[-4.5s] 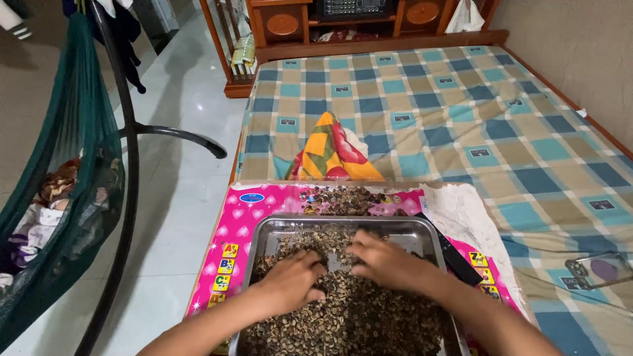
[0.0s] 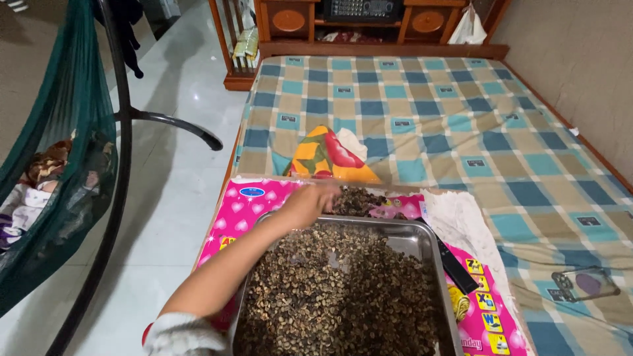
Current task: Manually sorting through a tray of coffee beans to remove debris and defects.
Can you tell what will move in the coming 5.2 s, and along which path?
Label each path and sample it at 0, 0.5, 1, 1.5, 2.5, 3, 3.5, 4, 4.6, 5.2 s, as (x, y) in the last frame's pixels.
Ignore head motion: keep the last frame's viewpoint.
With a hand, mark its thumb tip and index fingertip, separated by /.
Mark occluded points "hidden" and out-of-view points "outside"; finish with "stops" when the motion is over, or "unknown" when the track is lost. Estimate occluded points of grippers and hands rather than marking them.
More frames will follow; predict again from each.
pile of mixed green and brown coffee beans: (338, 297) (341, 305) (341, 304) (339, 301) (337, 295) (340, 294) (337, 304) (341, 295) (338, 304) (332, 279)
left hand: (330, 198)/(339, 196) (333, 272)/(328, 270) (289, 312)/(296, 274) (280, 326)/(286, 274) (319, 312)/(315, 255) (279, 350)/(306, 280) (333, 276)/(329, 253) (285, 355)/(294, 286) (321, 284)/(337, 273) (281, 252)/(279, 233)

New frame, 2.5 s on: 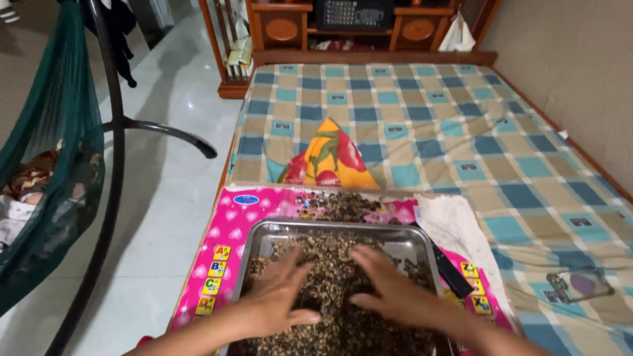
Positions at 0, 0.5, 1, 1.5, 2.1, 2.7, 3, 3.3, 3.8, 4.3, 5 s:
pile of mixed green and brown coffee beans: (334, 300) (337, 299) (335, 309) (338, 299) (336, 309) (329, 284) (325, 276) (327, 294) (326, 302) (325, 309) (324, 298)
left hand: (317, 318)/(312, 260) outside/(303, 286) (330, 280)/(325, 258) outside/(291, 292) (319, 289)/(334, 278) (277, 258)/(275, 238) (277, 261)/(279, 241) (301, 247)/(305, 237) (323, 248)/(331, 246) (326, 243)/(329, 239) (326, 208)/(331, 194)
right hand: (355, 301)/(353, 254) outside/(385, 295) (354, 289)/(340, 265) (427, 349)/(414, 323) (361, 311)/(344, 276) outside (300, 311)/(305, 314) (353, 255)/(343, 250) (356, 252)/(349, 246) (348, 252)/(339, 245) (348, 213)/(342, 198)

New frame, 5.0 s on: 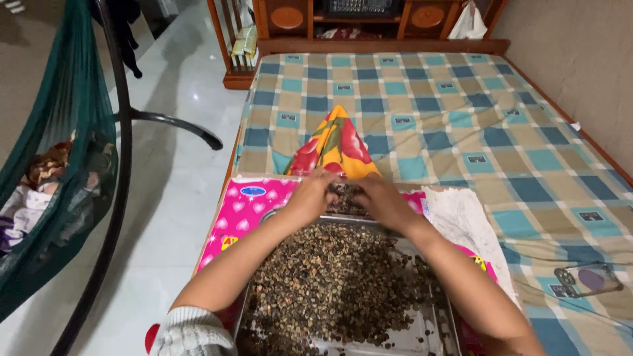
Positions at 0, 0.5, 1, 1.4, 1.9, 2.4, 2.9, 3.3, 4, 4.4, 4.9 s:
left hand: (333, 198)/(338, 184) (329, 257)/(331, 262) (339, 247)/(338, 249) (336, 251)/(337, 251) (333, 216)/(338, 218) (345, 277)/(342, 242) (340, 246)/(341, 247) (338, 251)/(342, 253) (338, 216)/(345, 209) (331, 257)/(331, 250) (339, 254)/(338, 249)
right hand: (355, 202)/(349, 188) (349, 261)/(346, 255) (355, 242)/(340, 242) (357, 243)/(344, 240) (367, 204)/(362, 188) (351, 260)/(352, 260) (361, 249)/(347, 242) (358, 245)/(343, 243) (353, 211)/(348, 186) (344, 266)/(350, 258) (350, 248)/(340, 242)

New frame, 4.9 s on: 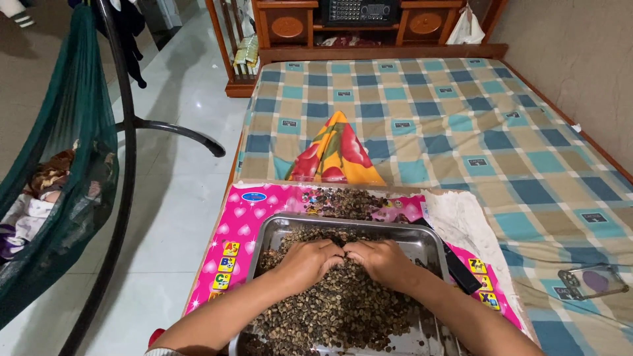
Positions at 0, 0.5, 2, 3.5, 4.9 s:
left hand: (340, 259)/(340, 255) (342, 255)/(339, 252) (339, 254)/(337, 253) (336, 209)/(341, 209) (346, 262)/(336, 258)
right hand: (352, 253)/(341, 248) (352, 248)/(344, 246) (347, 252)/(348, 251) (359, 210)/(354, 198) (358, 258)/(345, 248)

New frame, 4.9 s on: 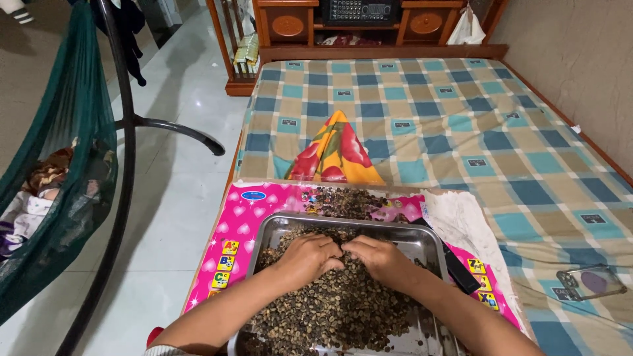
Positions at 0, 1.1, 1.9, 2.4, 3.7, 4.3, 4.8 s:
left hand: (345, 262)/(335, 258) (337, 244)/(332, 248) (334, 267)/(329, 264) (337, 253)/(336, 256) (325, 254)/(330, 259) (333, 233)/(339, 234) (331, 234)/(335, 233)
right hand: (357, 258)/(344, 248) (351, 250)/(349, 243) (351, 262)/(351, 257) (351, 263)/(349, 255) (350, 258)/(350, 257) (356, 240)/(352, 240) (357, 227)/(353, 213)

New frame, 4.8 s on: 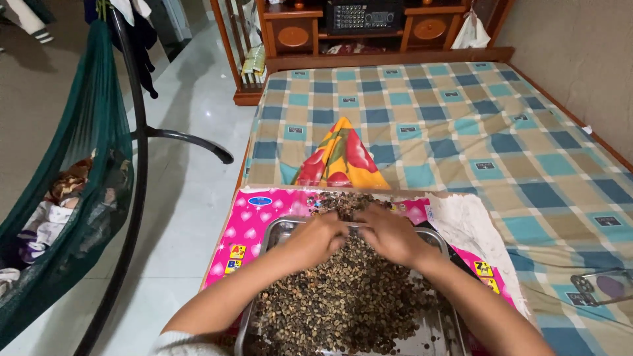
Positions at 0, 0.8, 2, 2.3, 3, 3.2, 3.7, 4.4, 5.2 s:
left hand: (337, 238)/(341, 238) (335, 262)/(337, 262) (343, 283)/(337, 262) (326, 268)/(328, 277) (315, 261)/(344, 253) (315, 259)/(344, 254) (340, 202)/(341, 196) (330, 262)/(333, 262) (342, 258)/(335, 258)
right hand: (363, 231)/(359, 218) (353, 278)/(352, 273) (357, 276)/(354, 263) (358, 274)/(362, 278) (357, 259)/(346, 250) (358, 258)/(345, 249) (371, 213)/(367, 201) (351, 272)/(350, 270) (348, 265)/(348, 259)

